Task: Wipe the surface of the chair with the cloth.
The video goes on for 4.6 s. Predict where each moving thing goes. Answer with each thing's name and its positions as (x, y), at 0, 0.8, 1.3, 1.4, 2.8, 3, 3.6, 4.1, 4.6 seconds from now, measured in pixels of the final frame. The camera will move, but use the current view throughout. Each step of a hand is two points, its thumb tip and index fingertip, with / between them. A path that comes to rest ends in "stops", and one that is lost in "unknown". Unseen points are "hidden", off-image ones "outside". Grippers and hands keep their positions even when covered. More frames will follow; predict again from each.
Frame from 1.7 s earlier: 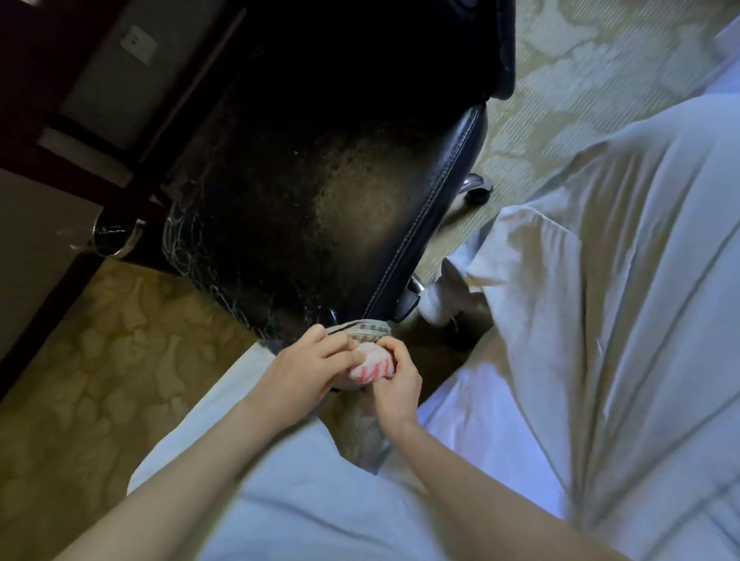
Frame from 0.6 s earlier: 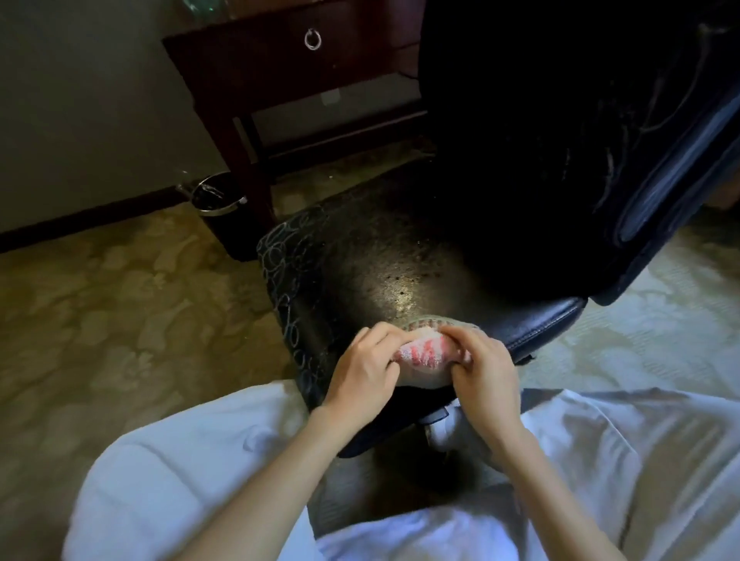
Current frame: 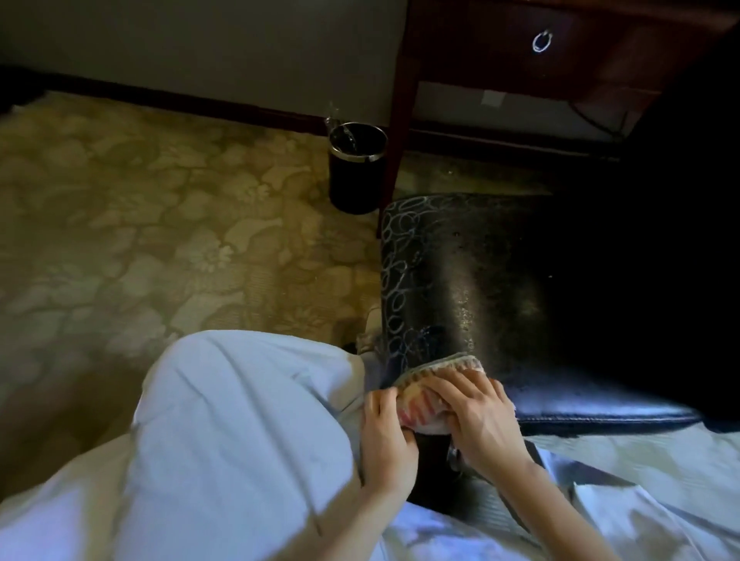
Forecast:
folded grey cloth with red and white pattern: (428, 397) (397, 392) (391, 327) (389, 308) (389, 279) (393, 292) (393, 292) (395, 295) (417, 372)
left hand: (402, 428)/(399, 390) (381, 410)/(385, 401) (364, 332)/(367, 319) (364, 314)/(368, 301) (374, 294)/(378, 280) (374, 299)/(381, 295) (372, 297)/(380, 294) (374, 302)/(381, 294) (388, 394)/(395, 371)
right hand: (444, 412)/(429, 387) (407, 389)/(388, 382) (416, 322)/(390, 308) (417, 304)/(389, 289) (403, 284)/(385, 264) (409, 301)/(386, 278) (406, 299)/(386, 277) (413, 305)/(391, 281) (450, 388)/(416, 361)

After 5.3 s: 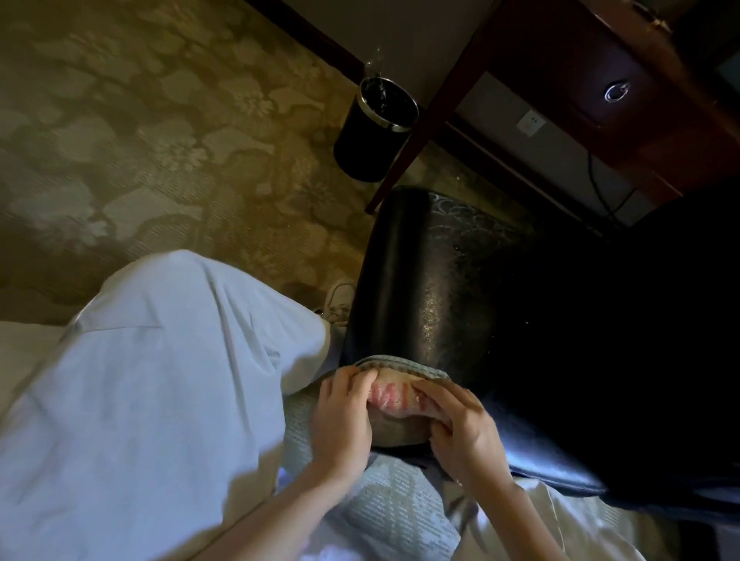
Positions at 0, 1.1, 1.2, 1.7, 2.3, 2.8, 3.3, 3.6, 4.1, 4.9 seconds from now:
folded grey cloth with red and white pattern: (398, 398) (457, 235) (463, 266) (476, 423) (450, 450) (388, 395) (464, 389) (490, 320) (514, 228) (508, 356)
left hand: (361, 406)/(374, 374) (440, 215)/(447, 210) (444, 248)/(453, 244) (455, 400)/(477, 384) (400, 492)/(427, 456) (334, 408)/(368, 379) (426, 392)/(449, 371) (478, 297)/(485, 290) (497, 210)/(500, 208) (495, 332)/(494, 327)
right hand: (439, 427)/(415, 382) (479, 250)/(474, 224) (485, 289)/(477, 258) (506, 457)/(492, 411) (478, 485)/(465, 445) (425, 428)/(404, 391) (490, 422)/(485, 384) (511, 341)/(509, 313) (534, 243)/(531, 221) (535, 369)/(520, 343)

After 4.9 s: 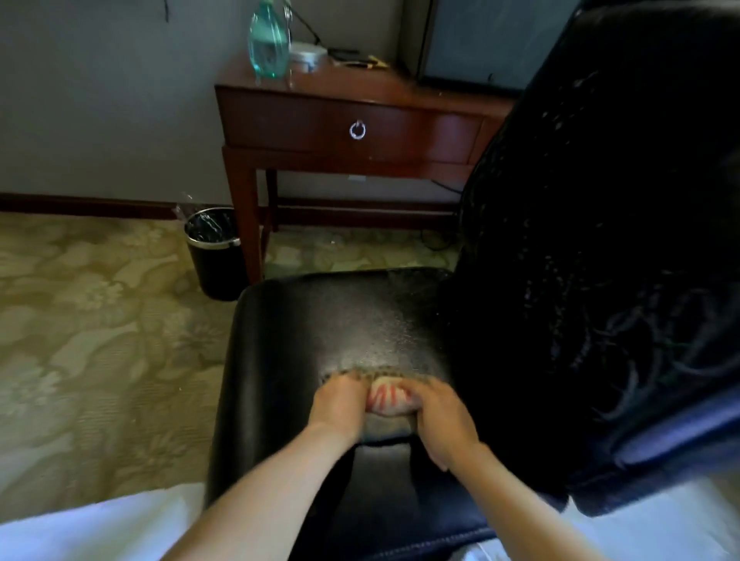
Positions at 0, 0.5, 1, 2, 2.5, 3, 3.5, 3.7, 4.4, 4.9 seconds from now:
folded grey cloth with red and white pattern: (390, 405) (395, 521) (366, 534) (414, 516) (413, 381) (409, 282) (415, 295) (421, 344) (430, 524) (494, 486)
left hand: (365, 389)/(369, 381) (365, 518)/(376, 479) (354, 544)/(350, 484) outside/(385, 524) (383, 389)/(388, 371) (386, 275)/(389, 268) (392, 284)/(396, 282) (403, 330)/(402, 324) (395, 527)/(398, 494) (459, 481)/(461, 442)
right hand: (412, 405)/(395, 383) outside/(406, 515) outside/(371, 542) (467, 538)/(425, 482) (441, 389)/(426, 362) (428, 279)/(419, 266) (436, 298)/(424, 282) (438, 346)/(426, 330) (459, 539)/(434, 490) (530, 511)/(507, 463)

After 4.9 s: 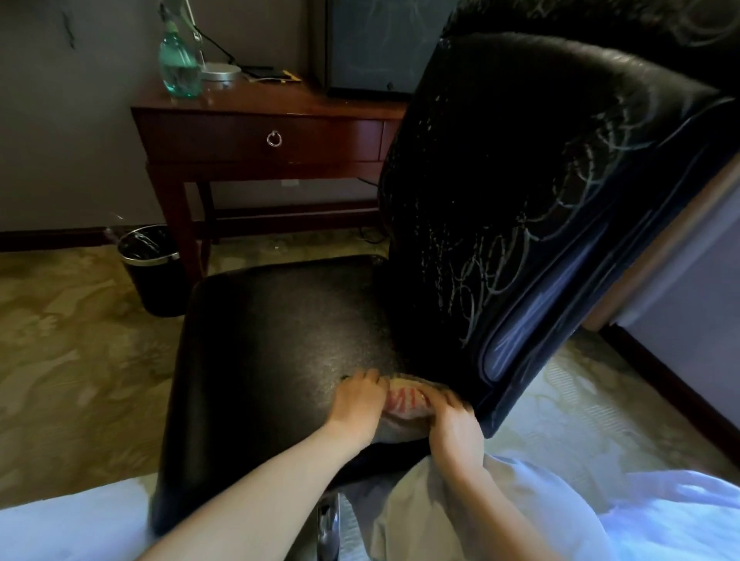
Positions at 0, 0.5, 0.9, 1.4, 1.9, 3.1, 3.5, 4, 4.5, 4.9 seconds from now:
folded grey cloth with red and white pattern: (406, 407) (409, 394) (422, 375) (412, 395) (376, 426) (337, 449) (351, 440) (348, 441) (332, 450) (353, 429)
black leather swivel chair: (387, 335) (387, 335) (364, 333) (371, 336) (389, 343) (379, 352) (374, 347) (374, 345) (374, 350) (370, 349)
left hand: (378, 408)/(380, 380) (381, 393)/(386, 379) (389, 376)/(401, 361) (376, 399)/(385, 378) (357, 426)/(360, 395) (313, 491)/(315, 449) (326, 483)/(328, 445) (321, 486)/(322, 444) (312, 490)/(312, 442) (332, 458)/(332, 428)
right hand: (432, 418)/(415, 389) (430, 392)/(418, 379) (449, 374)/(431, 354) (444, 408)/(422, 379) (403, 465)/(390, 417) (358, 512)/(351, 447) (372, 477)/(361, 431) (370, 479)/(355, 426) (345, 500)/(338, 452) (378, 448)/(368, 419)

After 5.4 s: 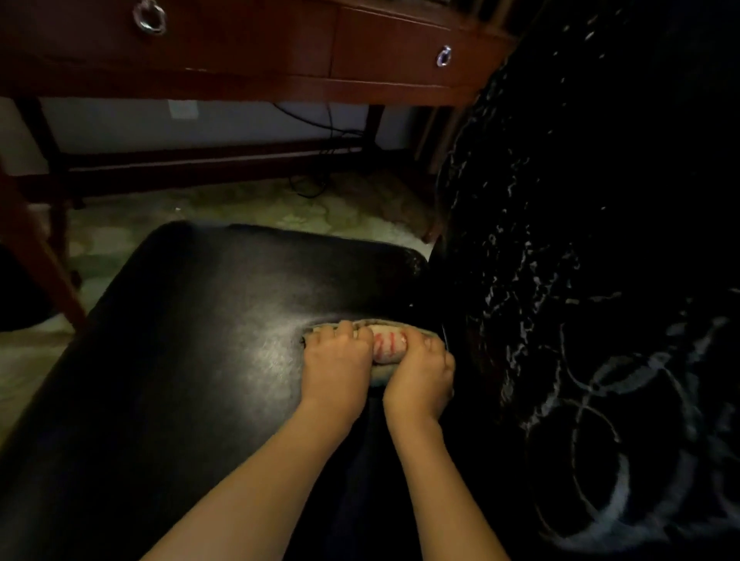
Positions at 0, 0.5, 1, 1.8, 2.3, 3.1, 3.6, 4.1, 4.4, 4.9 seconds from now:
folded grey cloth with red and white pattern: (387, 348) (384, 245) (397, 305) outside outside outside hidden outside outside hidden
black leather swivel chair: (347, 393) (358, 357) (358, 357) (385, 406) (397, 442) outside hidden (674, 520) (653, 543) hidden
left hand: (358, 343)/(360, 329) (357, 239)/(360, 236) (379, 300)/(378, 293) outside outside unknown
right hand: (414, 345)/(410, 324) (406, 243)/(403, 240) (429, 307)/(432, 297) outside/(392, 556) outside unknown

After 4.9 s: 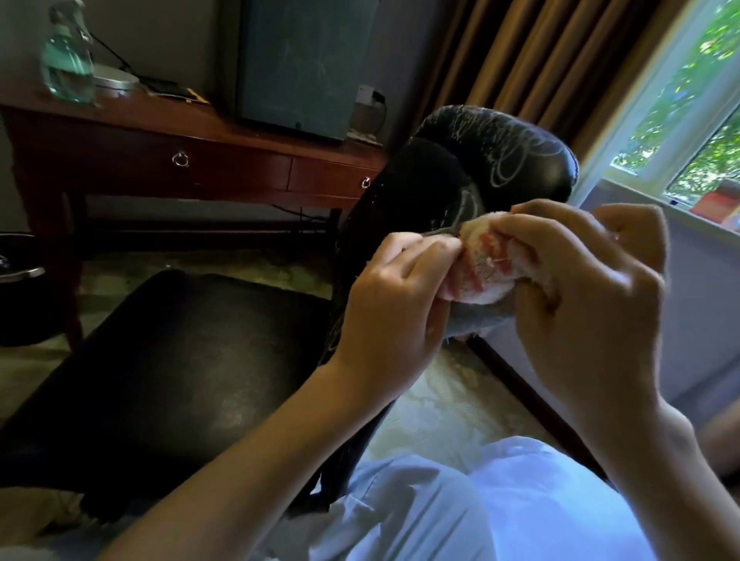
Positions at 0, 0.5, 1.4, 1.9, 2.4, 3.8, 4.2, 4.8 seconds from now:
folded grey cloth with red and white pattern: (482, 268) (367, 409) (406, 320) (317, 464) (317, 470) hidden hidden hidden
black leather swivel chair: (295, 353) (302, 350) (252, 385) (294, 372) (292, 372) hidden hidden hidden
left hand: (437, 274)/(449, 245) (364, 423)/(369, 402) (372, 310)/(386, 295) (306, 482)/(312, 461) (318, 482)/(323, 462) unknown
right hand: (540, 229)/(502, 229) (398, 409)/(379, 397) (451, 321)/(430, 304) unknown

